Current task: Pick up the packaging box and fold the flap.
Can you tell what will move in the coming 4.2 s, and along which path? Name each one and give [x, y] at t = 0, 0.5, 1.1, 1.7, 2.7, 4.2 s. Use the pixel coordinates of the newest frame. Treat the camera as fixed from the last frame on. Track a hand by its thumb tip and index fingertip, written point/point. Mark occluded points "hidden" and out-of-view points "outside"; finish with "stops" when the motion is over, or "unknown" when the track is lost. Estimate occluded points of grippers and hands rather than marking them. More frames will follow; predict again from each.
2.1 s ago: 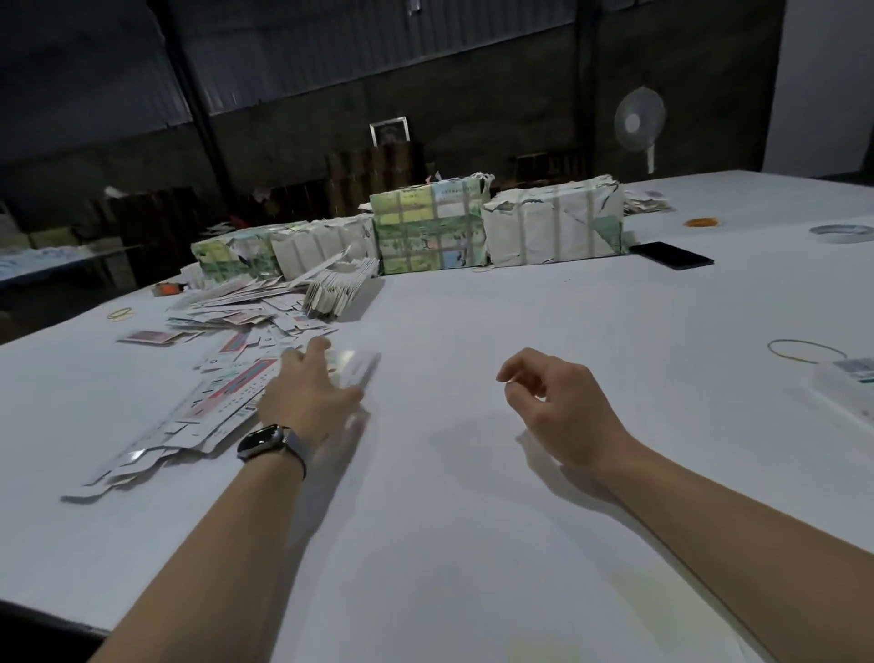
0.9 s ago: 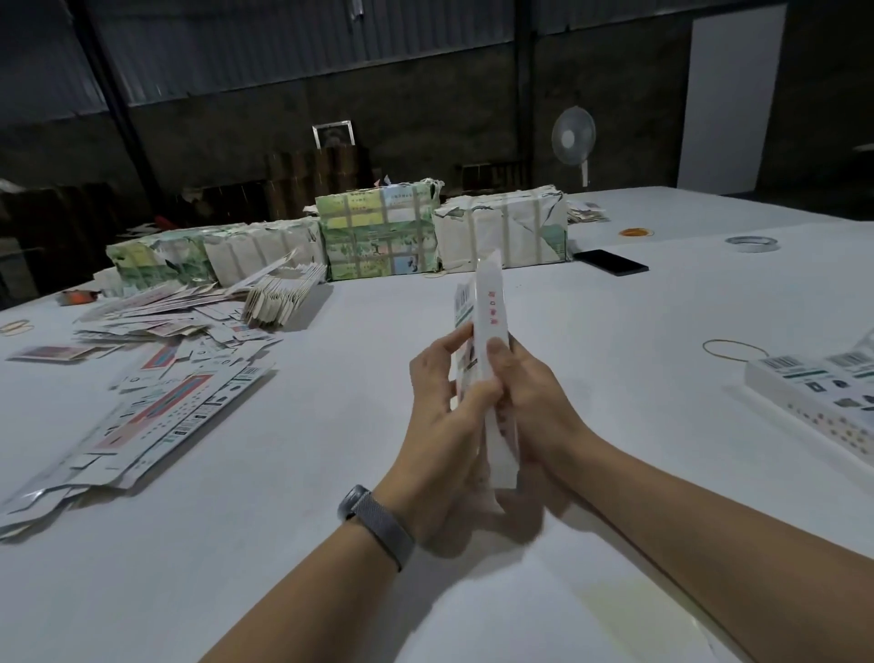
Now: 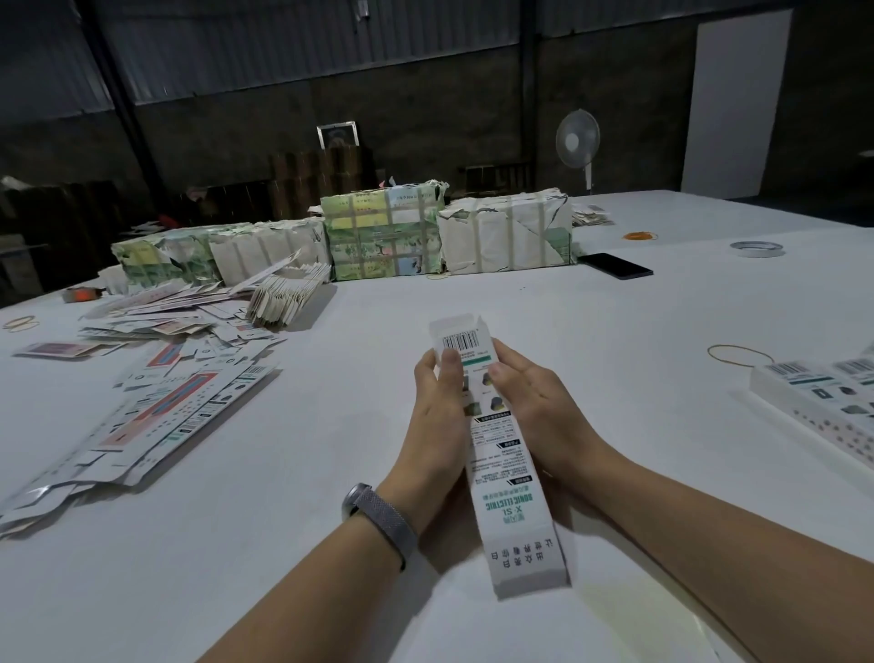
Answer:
white printed toothbrush box: [497, 448] [499, 451] [506, 463] [514, 469] [523, 484] [525, 489]
left hand: [455, 351]/[462, 345] [456, 356]/[461, 338] [476, 366]/[485, 351] [483, 369]/[482, 350] [501, 381]/[502, 367] [515, 388]/[508, 353]
right hand: [488, 363]/[461, 339] [491, 366]/[473, 332] [502, 357]/[488, 354] [506, 359]/[503, 334] [510, 371]/[501, 374] [520, 366]/[511, 367]

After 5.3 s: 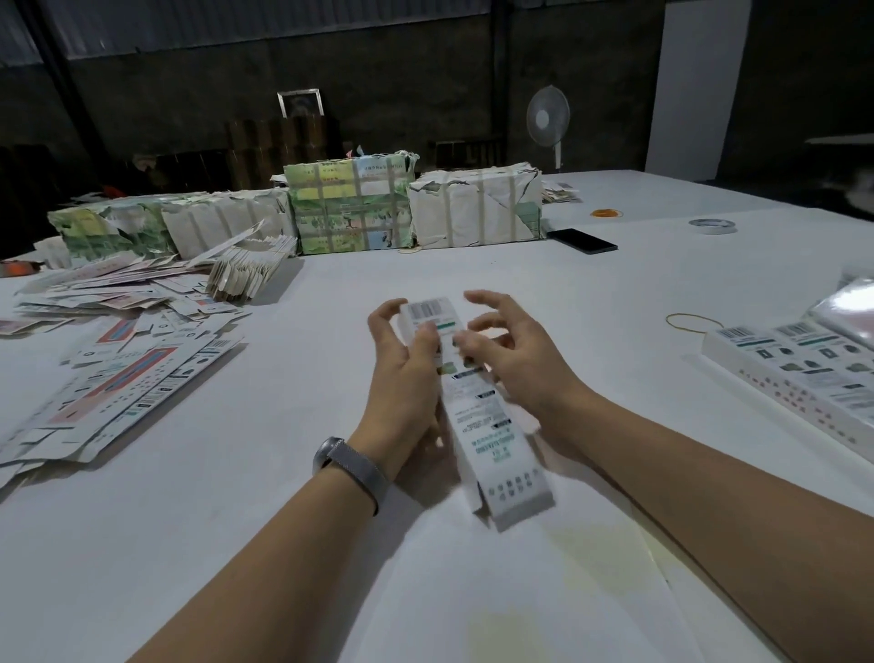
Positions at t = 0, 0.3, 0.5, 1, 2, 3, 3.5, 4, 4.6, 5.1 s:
white printed toothbrush box: [474, 407] [490, 355] [659, 315] outside hidden hidden hidden hidden hidden hidden
white printed toothbrush box: [116, 385] [116, 385] hidden hidden [120, 385] [388, 303] [449, 322] [430, 345] [452, 407] [449, 408]
left hand: [427, 320]/[414, 304] [433, 310]/[409, 302] [436, 314]/[427, 303] [457, 346]/[467, 343] [216, 384]/[183, 342] [341, 276]/[352, 285] [428, 311]/[442, 289] [441, 310]/[432, 288] [406, 308]/[451, 326] [421, 316]/[421, 292]
right hand: [453, 329]/[458, 298] [467, 361]/[467, 287] [633, 326]/[631, 270] [854, 334]/[863, 329] [425, 370]/[412, 361] [429, 333]/[433, 307] [451, 314]/[455, 279] [442, 313]/[438, 292] [451, 332]/[423, 324] [459, 325]/[444, 296]

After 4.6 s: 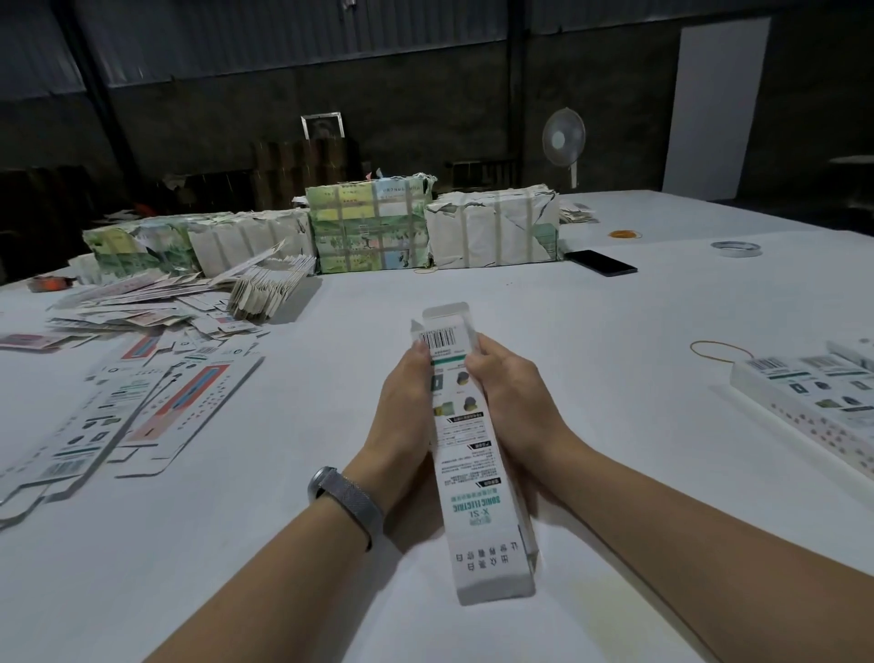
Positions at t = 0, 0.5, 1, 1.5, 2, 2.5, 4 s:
white printed toothbrush box: [471, 448] [473, 449] [474, 463] [477, 459] [481, 464] [478, 465] [488, 488]
left hand: [424, 334]/[468, 353] [439, 343]/[438, 318] [454, 359]/[468, 343] [454, 357]/[460, 341] [459, 359]/[452, 344] [452, 360]/[455, 347] [484, 377]/[477, 357]
right hand: [469, 359]/[440, 350] [477, 352]/[461, 323] [476, 357]/[463, 355] [477, 353]/[466, 343] [475, 351]/[469, 327] [470, 353]/[465, 345] [482, 363]/[479, 366]

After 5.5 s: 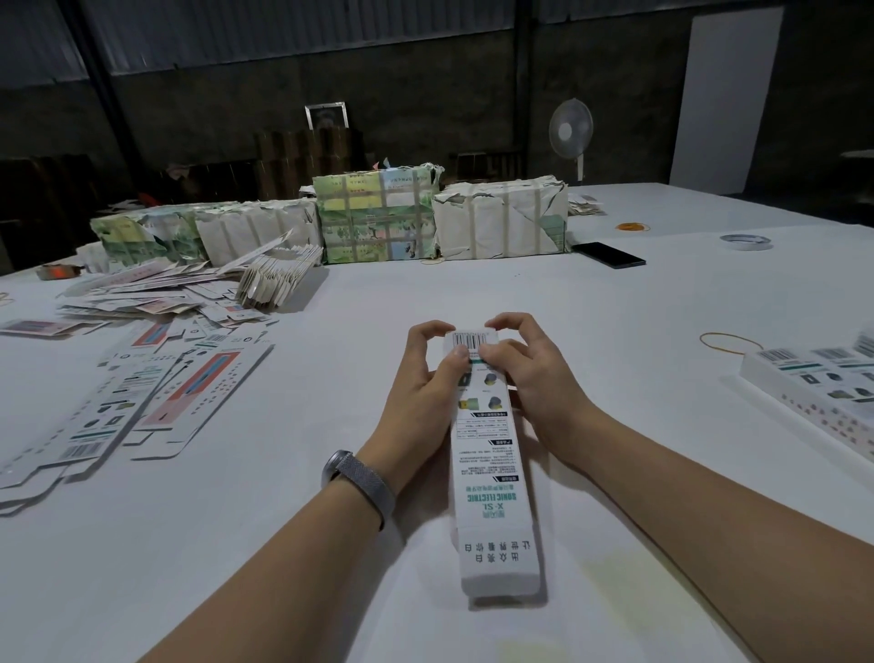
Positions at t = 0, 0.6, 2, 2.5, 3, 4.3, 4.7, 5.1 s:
white printed toothbrush box: [488, 454] [481, 468] [485, 458] [488, 454] [549, 391] hidden hidden hidden
white printed toothbrush box: [199, 388] [199, 388] [199, 388] [199, 388] [199, 388] [199, 388] [198, 384] [269, 340]
left hand: [462, 345]/[458, 334] [464, 353]/[465, 340] [466, 349]/[466, 329] [467, 345]/[461, 325] [466, 329]/[471, 304] [376, 361]/[396, 349] [230, 397]/[191, 365] [263, 328]/[263, 319]
right hand: [479, 348]/[484, 333] [483, 344]/[497, 351] [487, 338]/[485, 335] [481, 336]/[478, 329] [494, 364]/[496, 278] [405, 380]/[399, 362] [393, 402]/[380, 388] [402, 385]/[389, 361]

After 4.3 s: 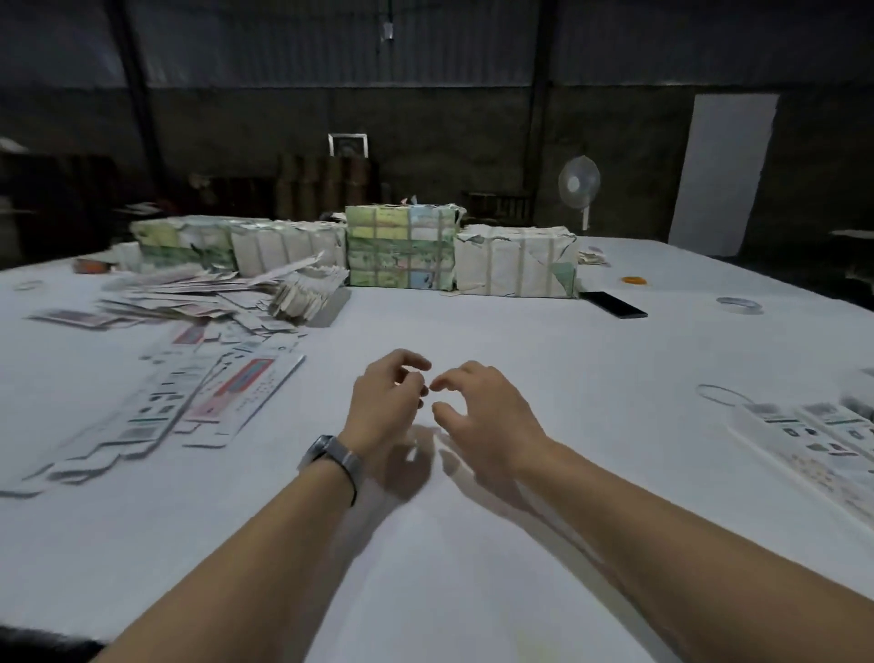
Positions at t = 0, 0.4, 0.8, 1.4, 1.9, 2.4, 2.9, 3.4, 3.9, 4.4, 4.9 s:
white printed toothbrush box: [240, 388] [244, 385] [319, 351] [522, 406] [511, 414] [525, 415] [527, 439] [536, 463] [538, 469] [540, 478] [541, 476]
left hand: [411, 379]/[431, 370] [270, 400]/[235, 367] [313, 340]/[311, 332] [473, 349]/[535, 357] [485, 358]/[522, 365] [505, 353]/[515, 373] [501, 364]/[503, 370] [507, 367]/[500, 342] [507, 371]/[517, 355] [519, 377]/[528, 365] [515, 379]/[521, 365]
right hand: [437, 399]/[430, 383] [423, 418]/[411, 405] [433, 403]/[422, 381] [525, 366]/[508, 361] [509, 380]/[491, 364] [527, 377]/[501, 390] [524, 386]/[496, 390] [525, 381]/[539, 335] [530, 389]/[525, 355] [537, 378]/[538, 370] [533, 375]/[547, 345]

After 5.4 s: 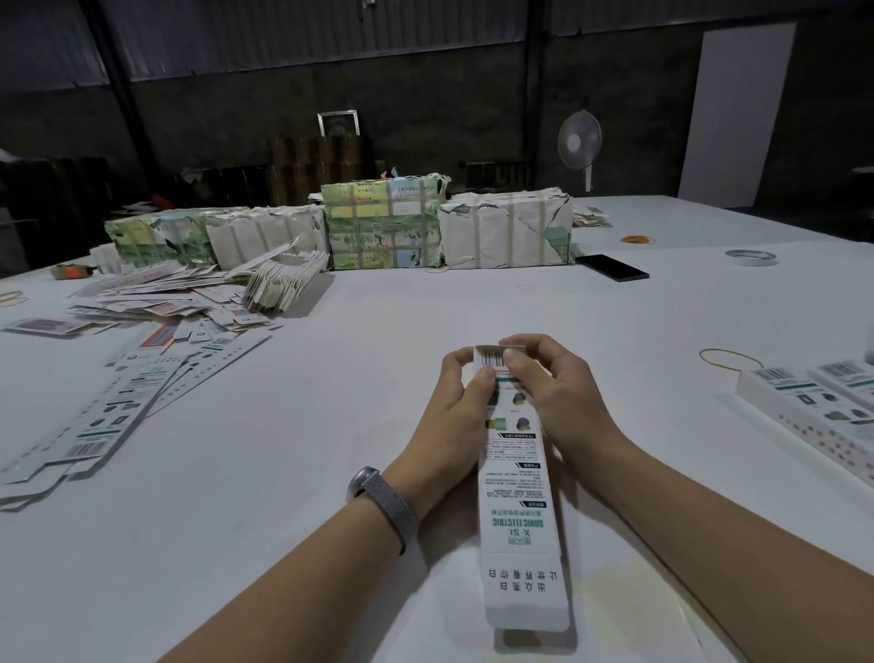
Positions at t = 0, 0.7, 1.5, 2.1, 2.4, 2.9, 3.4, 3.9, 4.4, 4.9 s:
white printed toothbrush box: [516, 476] [526, 487] [536, 491] [522, 472] [529, 476] [521, 476] [524, 472] [514, 401] outside outside
left hand: [491, 364]/[492, 356] [510, 372]/[514, 364] [524, 380]/[514, 347] [494, 361]/[488, 344] [501, 364]/[494, 343] [495, 367]/[491, 350] [492, 364]/[490, 348] [473, 346]/[445, 346] [473, 352]/[479, 354] [481, 368]/[494, 371]
right hand: [505, 354]/[499, 353] [509, 367]/[502, 368] [524, 356]/[519, 357] [512, 353]/[517, 336] [517, 357]/[524, 343] [517, 358]/[528, 355] [510, 349]/[520, 347] [481, 411]/[483, 343] [867, 398]/[871, 340] outside

